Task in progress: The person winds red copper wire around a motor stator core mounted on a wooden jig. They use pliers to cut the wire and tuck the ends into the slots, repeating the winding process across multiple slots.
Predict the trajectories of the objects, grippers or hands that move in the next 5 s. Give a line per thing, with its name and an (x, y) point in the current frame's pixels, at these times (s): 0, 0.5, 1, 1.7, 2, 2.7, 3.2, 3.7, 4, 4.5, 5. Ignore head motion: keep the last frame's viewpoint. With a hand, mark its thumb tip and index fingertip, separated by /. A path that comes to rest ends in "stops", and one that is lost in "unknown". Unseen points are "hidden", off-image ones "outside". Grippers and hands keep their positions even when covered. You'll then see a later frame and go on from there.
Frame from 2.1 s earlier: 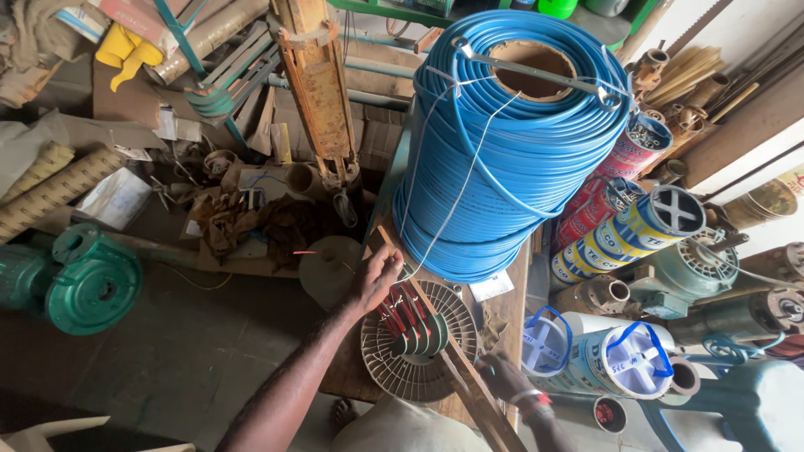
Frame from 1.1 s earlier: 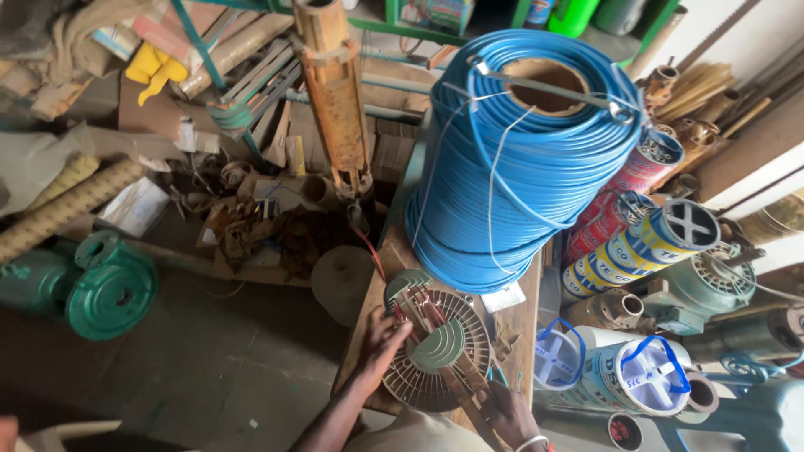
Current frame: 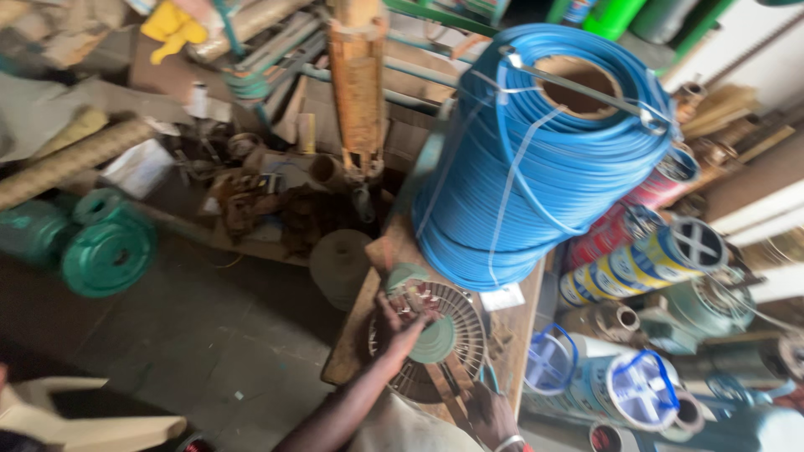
steel spanner: hidden hidden hidden hidden hidden (528, 331) (478, 340) (455, 331) (443, 333) hidden hidden
left hand: (431, 314)/(385, 286) (424, 323)/(376, 289) (413, 311)/(386, 291) (416, 320)/(397, 313) (415, 326)/(398, 312) (405, 316)/(411, 313) (403, 316)/(405, 309) (406, 313)/(413, 318) (405, 316)/(411, 313) (400, 316)/(401, 315) (401, 312)/(405, 306)
right hand: (468, 393)/(470, 388) (462, 374)/(485, 338) (498, 376)/(495, 339) (478, 334)/(489, 320) (465, 319)/(463, 311) (529, 335)/(514, 327) (457, 328)/(454, 323) (444, 325)/(441, 324) (437, 329)/(430, 328) (491, 313)/(489, 318) (486, 308)/(487, 299)

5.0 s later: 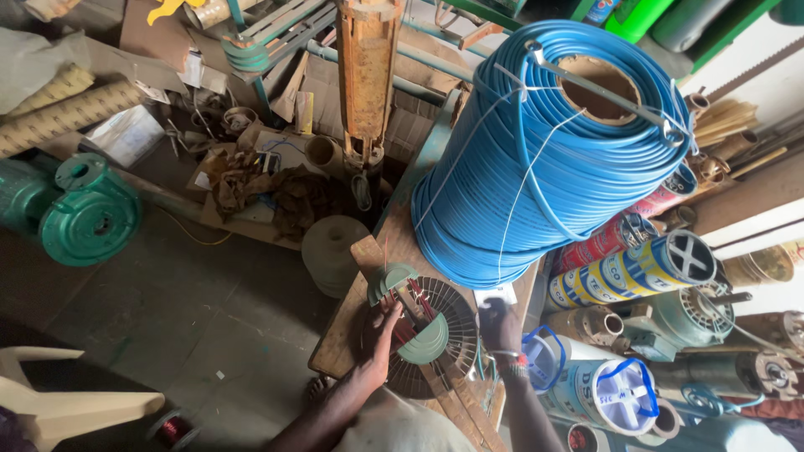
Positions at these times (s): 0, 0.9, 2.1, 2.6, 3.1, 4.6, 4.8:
wooden winding jig with green formers and red wire coils: (412, 315) (407, 314) (412, 317) (403, 328) (410, 321) (387, 182) (378, 174)
small blue-handled wire cutter: hidden hidden (467, 282) (394, 301) (463, 281) (525, 299) hidden
left hand: (395, 306)/(399, 299) (383, 301)/(394, 297) (409, 318)/(370, 305) (401, 296)/(396, 268) (410, 288)/(414, 280) (378, 261)/(405, 239) (357, 248)/(402, 220)
right hand: (480, 307)/(482, 298) (391, 328)/(405, 317) (459, 282)/(456, 269) (387, 311)/(379, 299) (459, 278)/(458, 278) (518, 298)/(513, 277) (474, 350)/(470, 338)

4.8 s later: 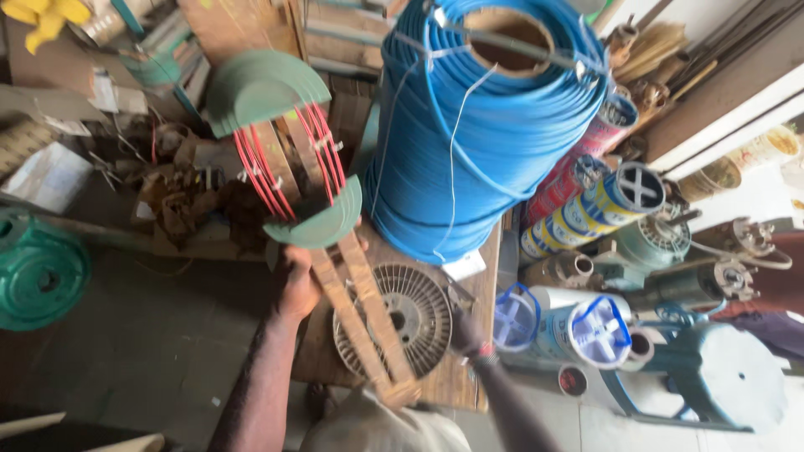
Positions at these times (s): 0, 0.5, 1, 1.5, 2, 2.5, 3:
wooden winding jig with green formers and red wire coils: (299, 176) (367, 226) (374, 230) stops
steel spanner: (460, 290) (461, 292) (493, 299) (451, 298) (446, 306) (432, 306) (437, 323)
left hand: (290, 259)/(340, 217) (318, 270)/(380, 268) (328, 277)/(371, 265) (327, 282)/(366, 292) (324, 282)/(369, 291) (323, 280)/(368, 291) (328, 277)/(364, 284)
right hand: (452, 323)/(446, 313) (432, 313)/(432, 309) (483, 295)/(476, 285) (429, 286)/(412, 277) (404, 289)/(402, 273) (458, 312)/(423, 286) (470, 315)/(427, 293)

